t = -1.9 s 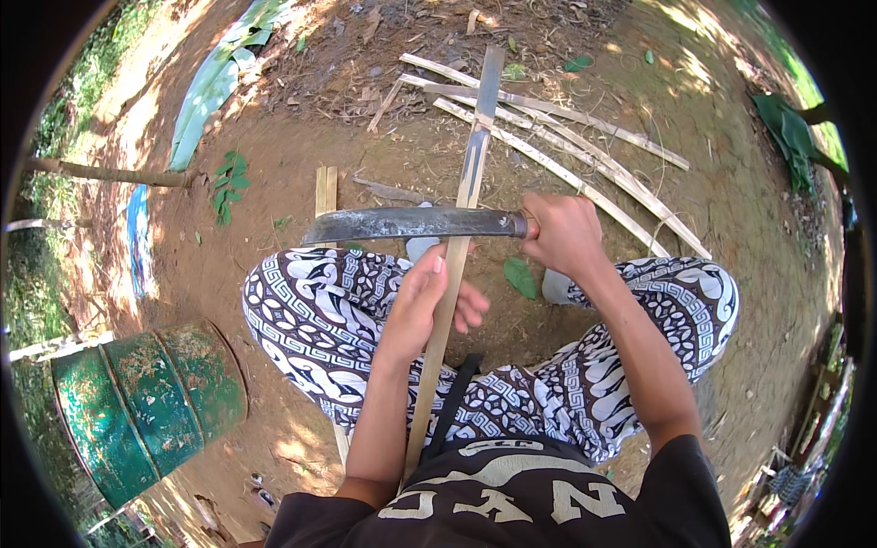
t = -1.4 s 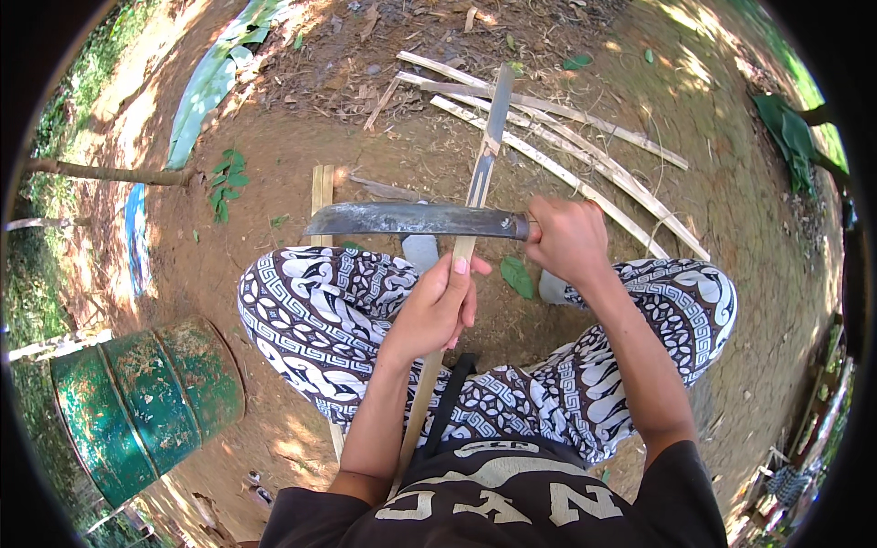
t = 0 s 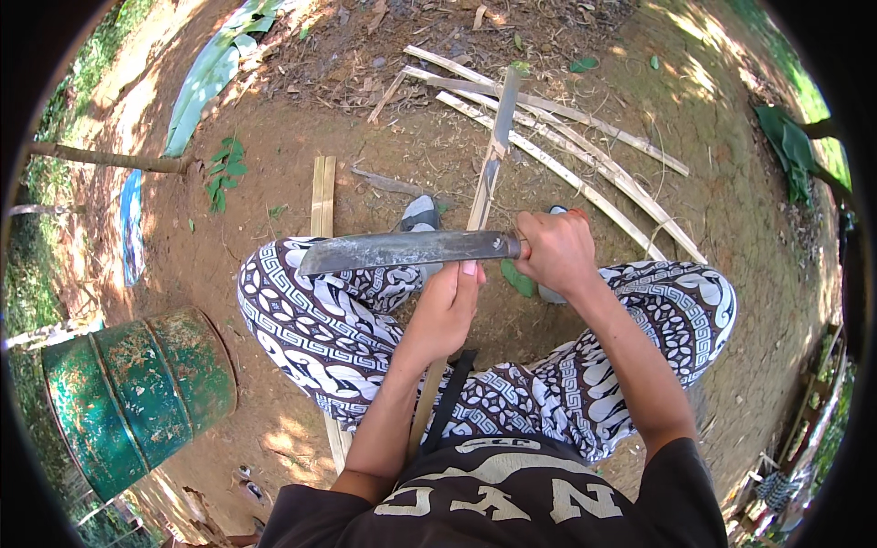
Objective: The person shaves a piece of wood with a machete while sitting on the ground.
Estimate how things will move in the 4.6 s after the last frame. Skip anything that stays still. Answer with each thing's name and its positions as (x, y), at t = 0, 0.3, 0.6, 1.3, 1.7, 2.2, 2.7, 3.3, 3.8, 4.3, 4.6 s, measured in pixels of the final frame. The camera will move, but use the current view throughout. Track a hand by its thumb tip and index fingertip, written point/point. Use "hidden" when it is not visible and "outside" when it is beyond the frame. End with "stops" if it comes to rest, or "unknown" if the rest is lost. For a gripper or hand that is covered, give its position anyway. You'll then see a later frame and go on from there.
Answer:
machete: (432, 247) (447, 186) (526, 116) (443, 219) (438, 203) (530, 117) (424, 253) (445, 191) (433, 182) (496, 120) (437, 198)
bamboo strip with a grey tip: (463, 271) (474, 259) (478, 259) (474, 257) (467, 252) (461, 254) (455, 275) (458, 252) (458, 254) (470, 259) (470, 257)
left hand: (476, 263)/(484, 283) (477, 267)/(484, 288) (480, 268)/(493, 290) (477, 263)/(483, 280) (471, 264)/(479, 281) (453, 251)/(483, 275) (456, 258)/(479, 277) (454, 250)/(475, 272) (455, 257)/(475, 282) (465, 265)/(481, 293) (464, 264)/(482, 291)
right hand: (534, 235)/(539, 227) (537, 214)/(541, 214) (570, 176)/(575, 182) (537, 228)/(541, 219) (535, 222)/(539, 216) (567, 191)/(572, 200) (522, 255)/(530, 247) (532, 217)/(540, 213) (529, 215)/(537, 215) (560, 183)/(562, 182) (537, 223)/(546, 217)

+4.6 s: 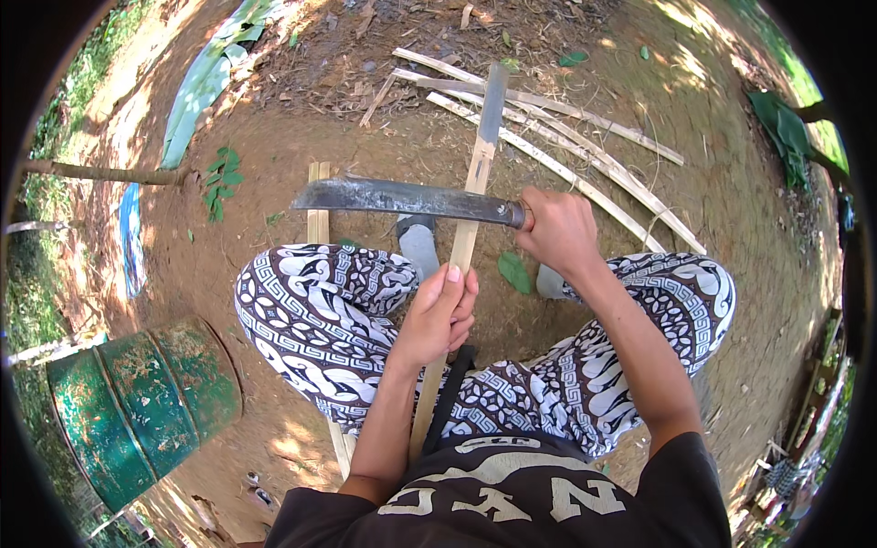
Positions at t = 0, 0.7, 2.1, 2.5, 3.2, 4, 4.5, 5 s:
machete: (428, 200) (495, 120) (445, 218) (561, 95) (580, 109) (439, 205) (427, 219) (427, 224)
bamboo strip with a grey tip: (460, 258) (456, 259) (463, 260) (471, 261) (479, 261) (457, 299) (464, 276) (460, 277)
left hand: (455, 265)/(474, 291) (453, 267)/(471, 293) (461, 272)/(475, 299) (463, 274)/(486, 303) (494, 243)/(519, 240) (476, 239)/(500, 247) (475, 245)/(502, 265) (478, 248)/(492, 267)
right hand: (528, 221)/(537, 215) (550, 177)/(558, 181) (542, 194)/(549, 192) (535, 164)/(548, 188) (548, 179)/(549, 182) (537, 229)/(539, 220) (541, 233)/(534, 217) (525, 239)/(535, 226)

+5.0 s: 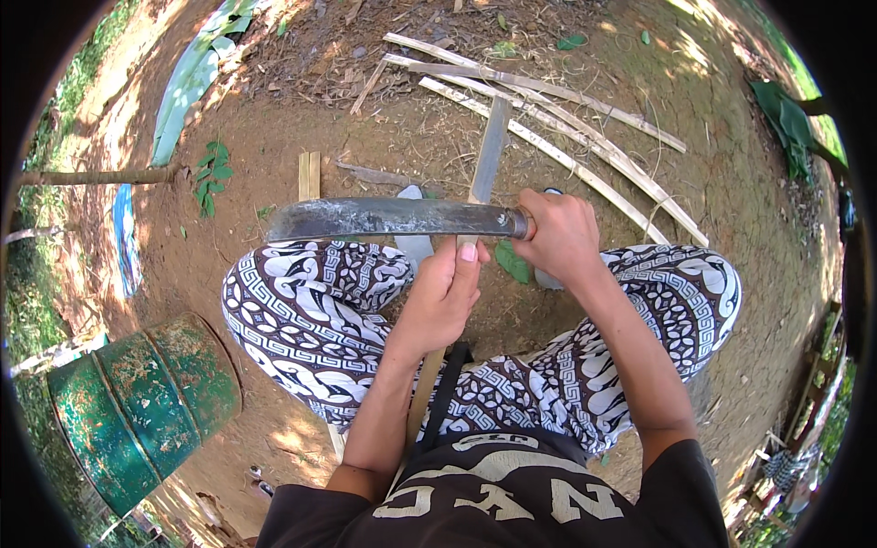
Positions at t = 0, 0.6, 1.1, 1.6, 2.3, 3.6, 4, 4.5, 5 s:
machete: (418, 216) (488, 118) (422, 204) (459, 144) (500, 112) (479, 178) (696, 100) (787, 253) (789, 332)
bamboo strip with a grey tip: (454, 274) (438, 277) (447, 280) (451, 277) (438, 281) (468, 272) (480, 277) (648, 329) (665, 354)
left hand: (471, 243)/(487, 262) (451, 235)/(476, 249) (461, 237)/(477, 254) (464, 236)/(476, 255) (451, 235)/(475, 256) (488, 237)/(493, 256) (506, 244)/(517, 265) (662, 317)/(648, 336) (679, 347)/(662, 365)
right hand: (522, 230)/(533, 217) (556, 181)/(556, 183) (523, 219)/(526, 209) (543, 179)/(546, 177) (556, 179)/(560, 185) (553, 194)/(567, 186) (669, 154)/(662, 162) (714, 344)/(707, 356) (711, 395)/(701, 410)

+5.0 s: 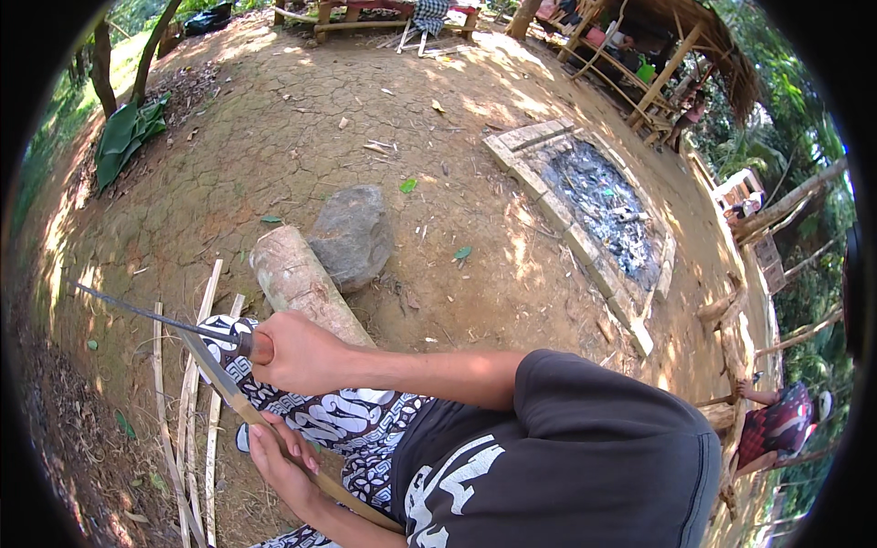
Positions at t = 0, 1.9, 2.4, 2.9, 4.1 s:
machete: (178, 323) (167, 441) (241, 546) outside (258, 536)
bamboo strip with a grey tip: (263, 427) (256, 457) (292, 545) (313, 545) (313, 534)
left hand: (251, 424)/(275, 416) (240, 454)/(262, 445) (267, 543)/(277, 526) (293, 544)/(303, 534) (295, 532)/(304, 524)
right hand: (265, 367)/(284, 362) (251, 414)/(262, 403) (225, 492)/(219, 482) (241, 503)/(235, 500) (232, 481)/(226, 477)

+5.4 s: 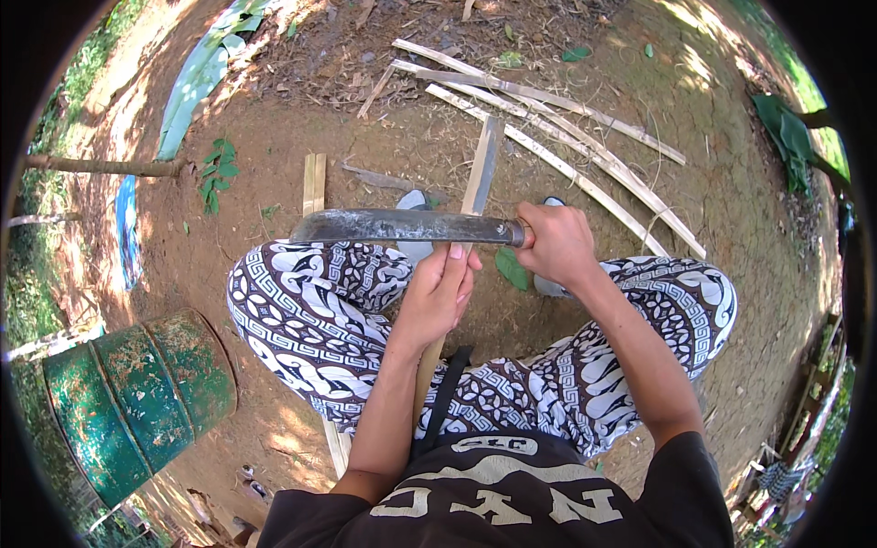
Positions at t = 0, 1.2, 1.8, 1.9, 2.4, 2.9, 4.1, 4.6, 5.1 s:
machete: (425, 226) (460, 159) (425, 218) (423, 219) (450, 179) (459, 177) (509, 160) (589, 202) (625, 200)
bamboo strip with a grey tip: (449, 281) (449, 276) (448, 281) (449, 281) (447, 279) (445, 277) (455, 282) (503, 386) (524, 392)
left hand: (457, 244)/(477, 269) (455, 240)/(475, 263) (459, 244)/(477, 264) (460, 244)/(477, 265) (458, 241)/(471, 259) (457, 243)/(471, 261) (422, 311)/(423, 282) (406, 337)/(404, 337) (428, 370)/(430, 357)
right hand: (525, 238)/(531, 227) (542, 194)/(545, 192) (521, 233)/(527, 225) (520, 234)/(526, 226) (534, 200)/(540, 193) (540, 197)/(546, 194) (495, 239)/(499, 242) (572, 245)/(592, 291) (606, 255)/(618, 303)

